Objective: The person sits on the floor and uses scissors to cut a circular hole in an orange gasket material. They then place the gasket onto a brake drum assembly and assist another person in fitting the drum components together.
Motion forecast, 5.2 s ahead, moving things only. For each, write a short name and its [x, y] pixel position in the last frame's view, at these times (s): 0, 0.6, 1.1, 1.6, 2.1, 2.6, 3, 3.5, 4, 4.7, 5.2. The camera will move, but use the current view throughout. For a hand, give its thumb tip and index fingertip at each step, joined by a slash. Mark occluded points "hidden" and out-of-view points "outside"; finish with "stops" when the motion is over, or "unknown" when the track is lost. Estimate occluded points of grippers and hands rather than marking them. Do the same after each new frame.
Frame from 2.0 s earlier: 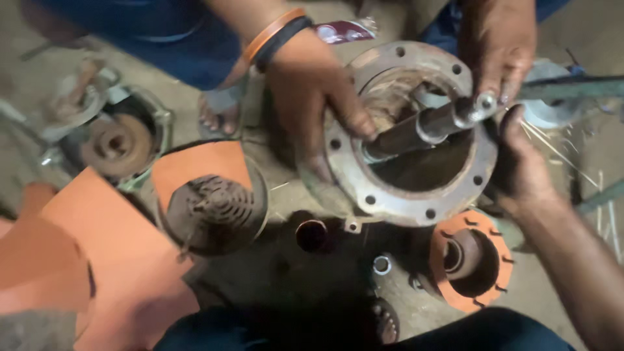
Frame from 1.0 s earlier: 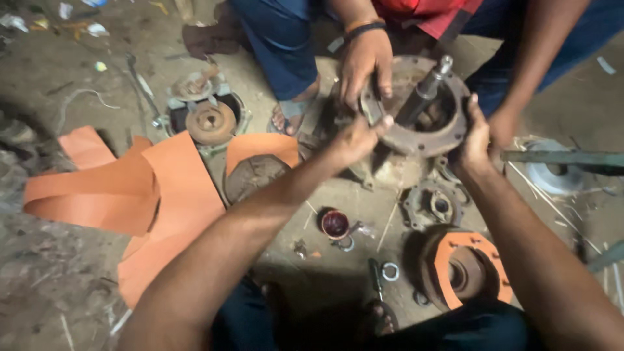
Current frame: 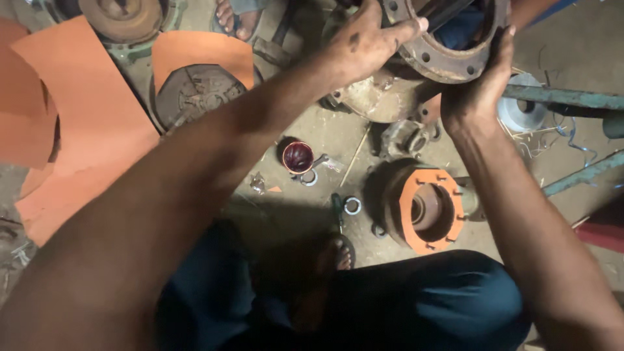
flanged metal housing with shaft: [419, 49] [417, 31] [407, 23] [388, 15] [385, 21] [386, 25] [389, 33] [389, 40] [391, 43] stops
left hand: [424, 24]/outside [407, 12]/outside [408, 74]/outside [373, 47]/outside [365, 45]/outside [366, 49]/outside [372, 51]/outside [368, 55]/outside [370, 55]/outside [367, 57]/outside [374, 56]/outside
right hand: [515, 31]/[478, 4] [497, 35]/[448, 32] [406, 64]/[424, 56] [402, 48]/[416, 31] [402, 51]/[412, 32] [403, 55]/[409, 43] [409, 56]/[417, 38] [409, 57]/[414, 46] [412, 60]/[420, 44] [412, 57]/[421, 39] [414, 62]/[423, 49]

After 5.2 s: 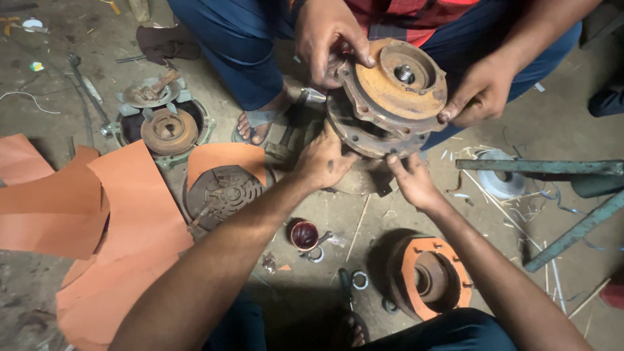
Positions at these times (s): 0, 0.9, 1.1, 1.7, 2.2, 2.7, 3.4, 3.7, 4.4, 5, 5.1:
left hand: [358, 154]/[330, 116] [361, 160]/[335, 117] [356, 160]/[332, 116] [353, 155]/[325, 117] [356, 156]/[336, 127] [353, 157]/[336, 140] [351, 160]/[334, 147] [351, 159]/[333, 147] [349, 160]/[322, 134] stops
right hand: [390, 155]/[397, 145] [390, 164]/[394, 147] [383, 171]/[391, 152] [380, 160]/[384, 153] [365, 162]/[375, 144] [364, 163]/[367, 168] [367, 164]/[368, 166] [365, 167]/[369, 173] [363, 164]/[366, 162] [365, 166]/[365, 158] [365, 165]/[367, 153]

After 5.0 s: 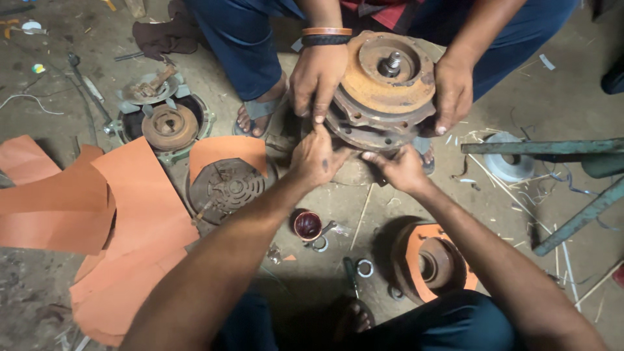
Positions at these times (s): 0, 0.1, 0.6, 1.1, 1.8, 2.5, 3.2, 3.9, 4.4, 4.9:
flanged metal housing with shaft: [365, 139] [365, 140] [365, 139] [369, 139] [367, 145] [368, 146] [364, 142] [358, 142] [364, 151] [359, 151]
left hand: [351, 150]/[321, 128] [352, 151]/[321, 128] [350, 149]/[323, 132] [353, 146]/[327, 125] [351, 151]/[321, 126] [353, 152]/[325, 130] [345, 145]/[311, 111] [344, 149]/[308, 106] [344, 155]/[312, 112] [337, 156]/[305, 113]
right hand: [365, 155]/[365, 147] [365, 154]/[367, 141] [362, 153]/[366, 151] [368, 152]/[375, 165] [366, 158]/[368, 161] [368, 156]/[369, 150] [361, 154]/[364, 148] [362, 153]/[367, 154] [364, 161]/[370, 138] [360, 162]/[369, 137]

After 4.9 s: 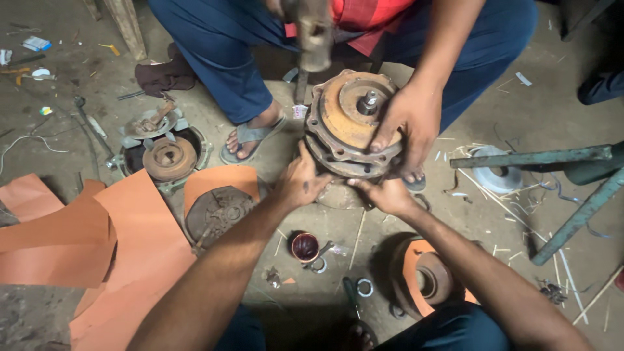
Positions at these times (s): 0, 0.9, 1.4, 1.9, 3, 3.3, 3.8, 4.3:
flanged metal housing with shaft: [349, 172] [346, 173] [345, 172] [340, 171] stops

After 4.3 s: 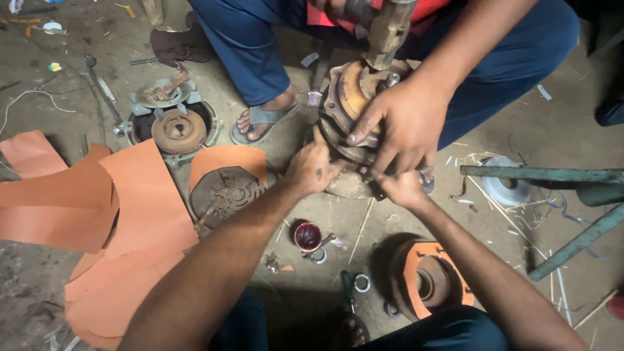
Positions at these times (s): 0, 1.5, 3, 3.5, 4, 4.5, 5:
left hand: [344, 162]/[316, 125] [343, 160]/[312, 128] [358, 163]/[323, 124] [357, 162]/[320, 123] stops
right hand: [371, 173]/[372, 154] [369, 169]/[374, 147] [375, 169]/[376, 151] [373, 168]/[380, 144] [375, 169]/[378, 158] [372, 166]/[377, 153] [373, 164]/[377, 150]

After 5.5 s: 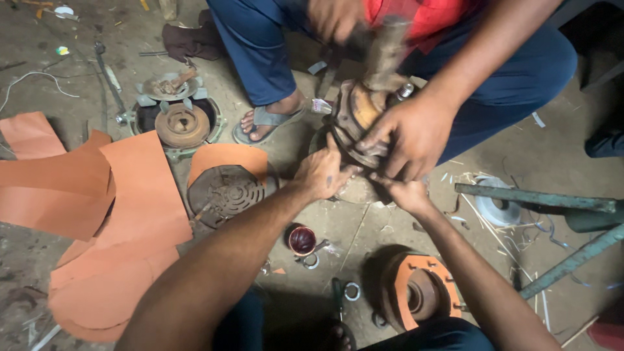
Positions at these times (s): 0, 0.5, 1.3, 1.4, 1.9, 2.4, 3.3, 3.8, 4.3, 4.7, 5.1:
flanged metal housing with shaft: [359, 169] [365, 171] [368, 172] [369, 172] [371, 171] [375, 173] [370, 176] stops
left hand: [356, 169]/[324, 132] [362, 171]/[333, 135] [368, 173]/[338, 134] [370, 174]/[339, 134] [369, 174]/[342, 132] [368, 176]/[345, 135] [366, 173]/[342, 132] [362, 175]/[342, 132] stops
right hand: [375, 177]/[382, 164] [380, 179]/[388, 162] [386, 181]/[390, 163] [386, 181]/[391, 162] [387, 180]/[389, 166] [387, 182]/[389, 169] [385, 185]/[389, 173] [384, 184]/[390, 174] [382, 187]/[385, 177] [381, 186]/[384, 176] [385, 188]/[382, 183]

